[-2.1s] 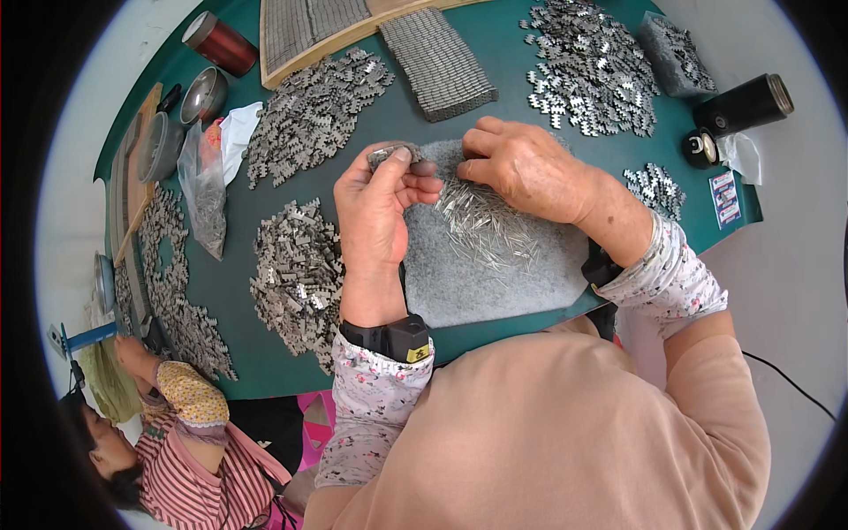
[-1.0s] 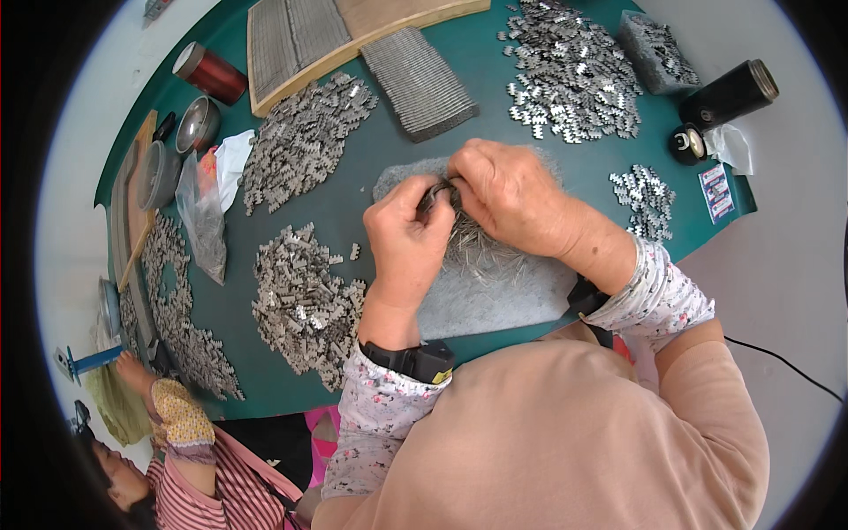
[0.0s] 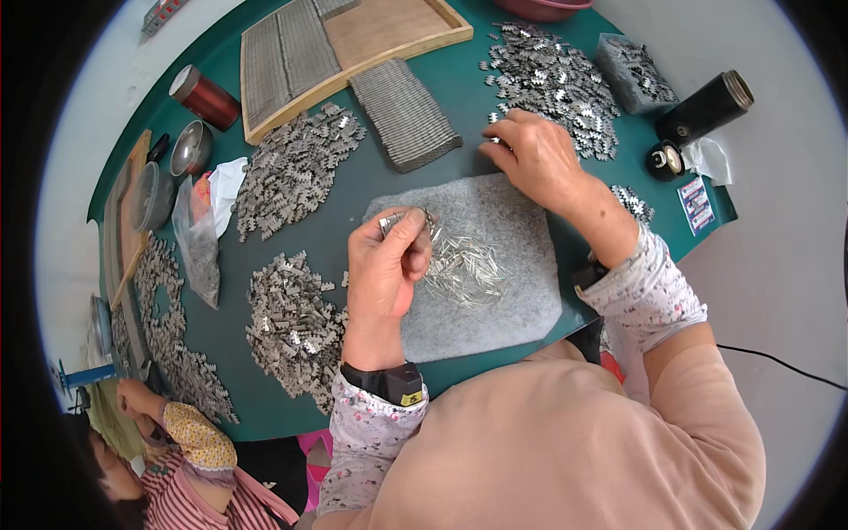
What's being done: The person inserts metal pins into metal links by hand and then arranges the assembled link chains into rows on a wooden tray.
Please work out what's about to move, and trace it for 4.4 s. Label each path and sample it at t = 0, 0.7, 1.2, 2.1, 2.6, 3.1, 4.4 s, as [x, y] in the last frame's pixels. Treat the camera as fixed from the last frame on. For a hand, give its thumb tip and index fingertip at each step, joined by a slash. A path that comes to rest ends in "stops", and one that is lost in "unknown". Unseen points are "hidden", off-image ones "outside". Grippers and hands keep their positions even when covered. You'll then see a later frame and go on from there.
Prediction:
metal link chain: [404, 221] [395, 214] [404, 223] [422, 220] [374, 211] [385, 211] [415, 218]
toothed metal link: [494, 139] [495, 171] [495, 194] [453, 212] hidden hidden hidden
left hand: [417, 213]/[428, 217] [401, 199]/[419, 210] [425, 210]/[430, 213] [443, 216]/[445, 211] [393, 202]/[401, 203] [404, 203]/[407, 200] [435, 217]/[439, 210]
right hand: [483, 156]/[487, 142] [508, 160]/[499, 152] [519, 189]/[517, 179] [465, 219]/[463, 203] [466, 199]/[465, 190] [460, 224]/[453, 210] [471, 197]/[474, 191]

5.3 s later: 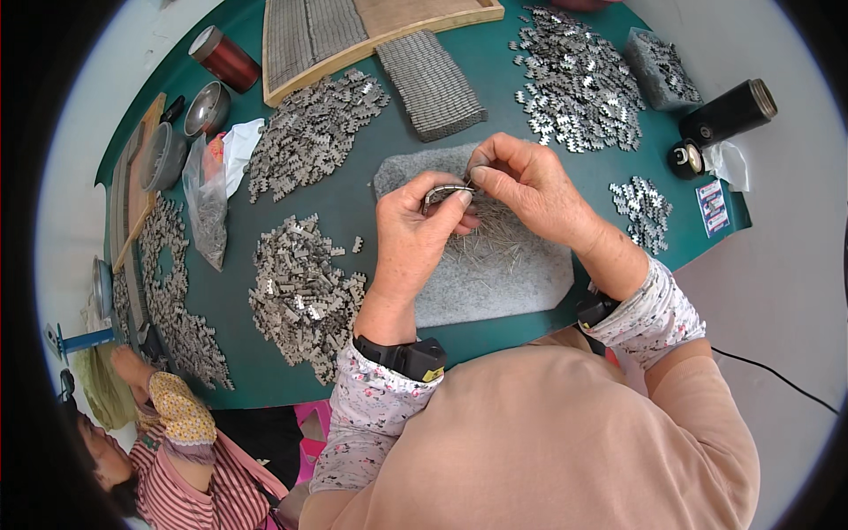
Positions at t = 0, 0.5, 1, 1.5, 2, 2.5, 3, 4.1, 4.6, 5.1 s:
metal link chain: [445, 192] [441, 195] [429, 189] [410, 173] [405, 176] [412, 176] [422, 175] [420, 177] [414, 183] [396, 183]
toothed metal link: hidden hidden hidden hidden hidden [521, 99] [514, 166] [466, 156] [453, 169] hidden
left hand: [465, 193]/[469, 187] [462, 194]/[464, 190] [447, 181]/[456, 182] [380, 154]/[404, 170] [369, 156]/[410, 179] [375, 153]/[414, 172] [386, 154]/[420, 172] [376, 153]/[429, 168] [442, 178]/[444, 178] [427, 173]/[430, 171]
right hand: [474, 173]/[475, 173] [472, 189]/[475, 176] [466, 206]/[453, 173] [510, 190]/[505, 160] [498, 169]/[490, 147] [529, 110]/[533, 101] [519, 166]/[525, 157] [474, 165]/[469, 148] [467, 174]/[461, 157] [482, 155]/[476, 141]

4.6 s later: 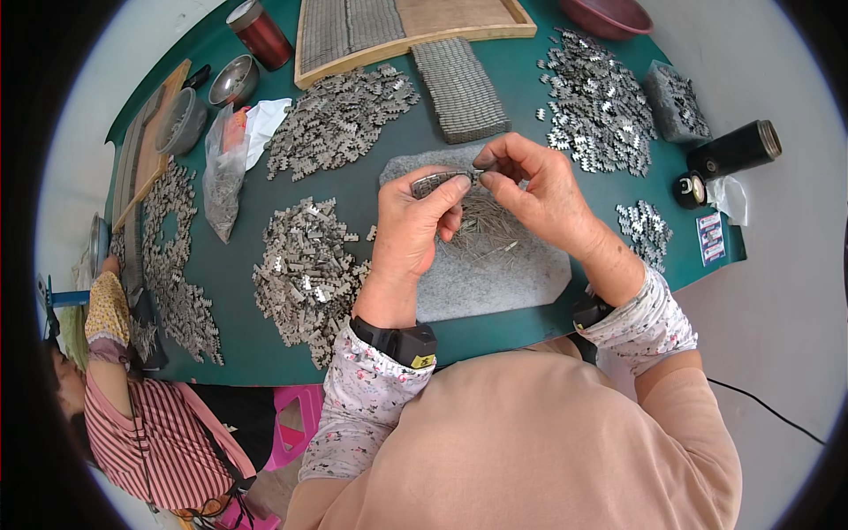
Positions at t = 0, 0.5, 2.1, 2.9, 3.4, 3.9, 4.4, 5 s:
metal link chain: [437, 180] [420, 177] [449, 188] [452, 181] [430, 181] [427, 182] [425, 180] [432, 181]
toothed metal link: hidden hidden hidden hidden hidden [544, 142] [515, 178] [476, 176]
right hand: [488, 178]/[484, 162] [504, 162]/[500, 149] [484, 194]/[487, 179] [485, 198]/[485, 165] [552, 154]/[551, 150] [548, 153]/[546, 139] [525, 176]/[520, 171] [483, 182]/[486, 172]

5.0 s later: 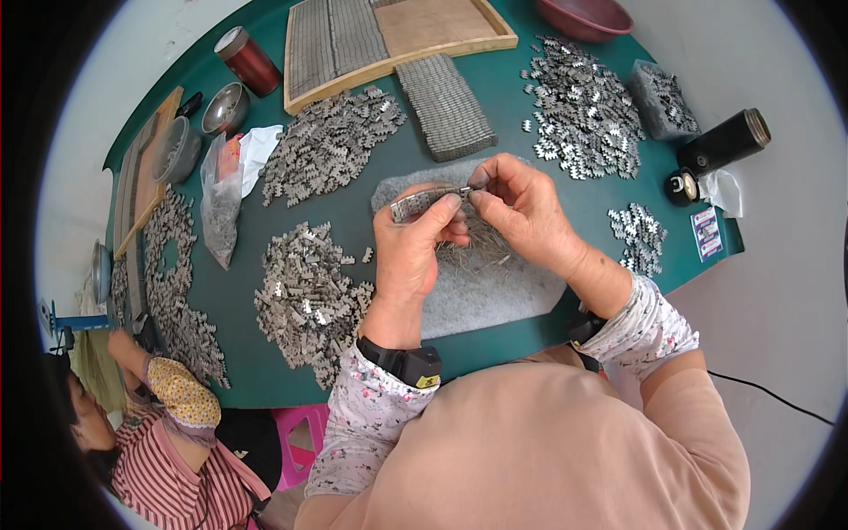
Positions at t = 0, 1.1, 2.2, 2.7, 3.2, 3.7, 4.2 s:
metal link chain: [423, 200] [368, 189] [388, 194] [427, 202] [435, 207] [428, 201] [446, 217]
left hand: [450, 196]/[451, 188] [391, 177]/[396, 175] [416, 184]/[421, 183] [454, 201]/[460, 195] [458, 205]/[461, 200] [449, 194]/[453, 194] [467, 213]/[475, 204]
right hand: [472, 198]/[475, 188] [471, 215]/[464, 207] [471, 206]/[476, 198] [469, 184]/[476, 184] [468, 201]/[471, 189] [468, 216]/[466, 189] [486, 234]/[490, 206]

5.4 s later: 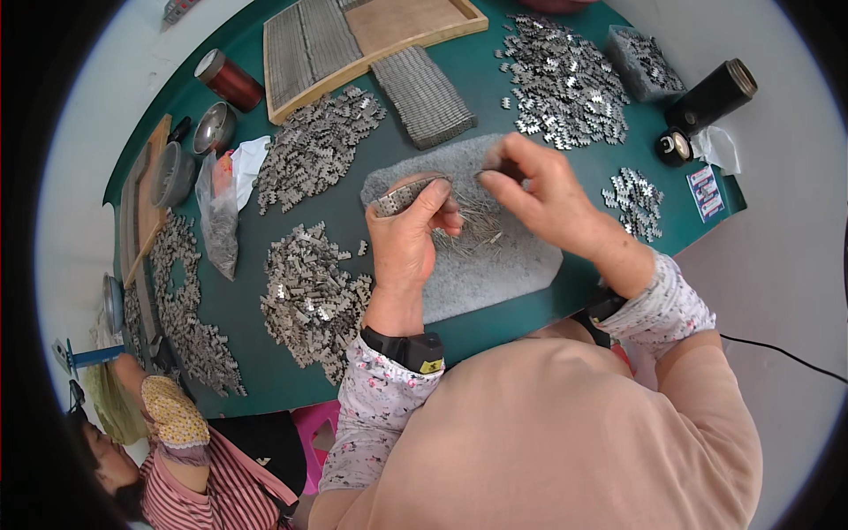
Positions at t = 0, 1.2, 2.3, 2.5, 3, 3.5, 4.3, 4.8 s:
metal link chain: [404, 196] [365, 187] [398, 188] [406, 190] [414, 189] [422, 191] [437, 200] [428, 191]
left hand: [439, 182]/[441, 180] [394, 172]/[398, 170] [429, 181]/[433, 179] [438, 183]/[441, 180] [445, 185]/[450, 180] [447, 189]/[450, 184] [449, 196]/[452, 189] [452, 193]/[457, 185]
right hand: [488, 179]/[498, 169] [474, 192]/[460, 179] [500, 172]/[498, 167] [491, 168]/[485, 159] [453, 169]/[452, 167] [456, 180]/[458, 169] [470, 182]/[475, 176] [468, 194]/[466, 175]

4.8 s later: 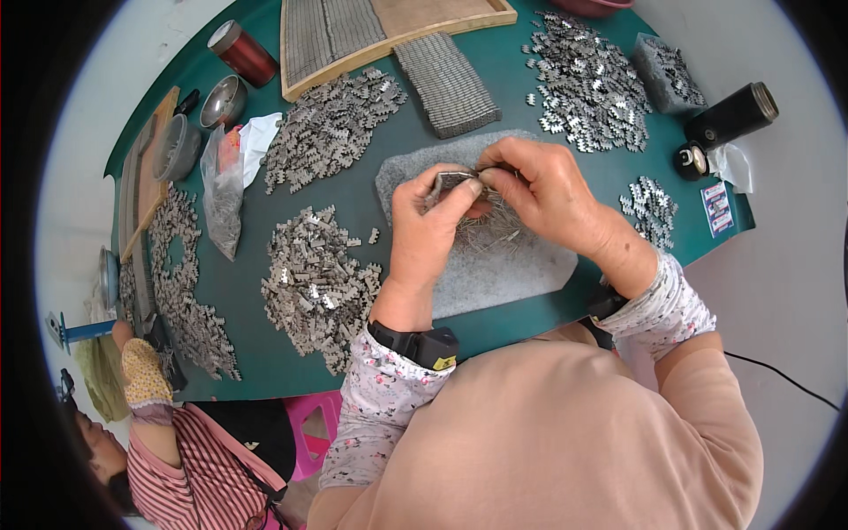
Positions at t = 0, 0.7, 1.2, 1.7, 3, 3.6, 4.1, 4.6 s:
metal link chain: [448, 182] [433, 177] [459, 172] [465, 187] [464, 131] stops
left hand: [472, 185]/[477, 178] [459, 169]/[460, 174] [437, 164]/[441, 168] [452, 190]/[451, 185] [442, 142]/[417, 132] [444, 148]/[433, 114] [445, 146]/[417, 130] [448, 139]/[416, 124]
right hand: [489, 188]/[488, 169] [483, 195]/[477, 166] [483, 181]/[481, 162] [498, 192]/[498, 176] [494, 122]/[500, 106] [484, 131]/[476, 102] [481, 127]/[496, 91] [478, 127]/[491, 88]

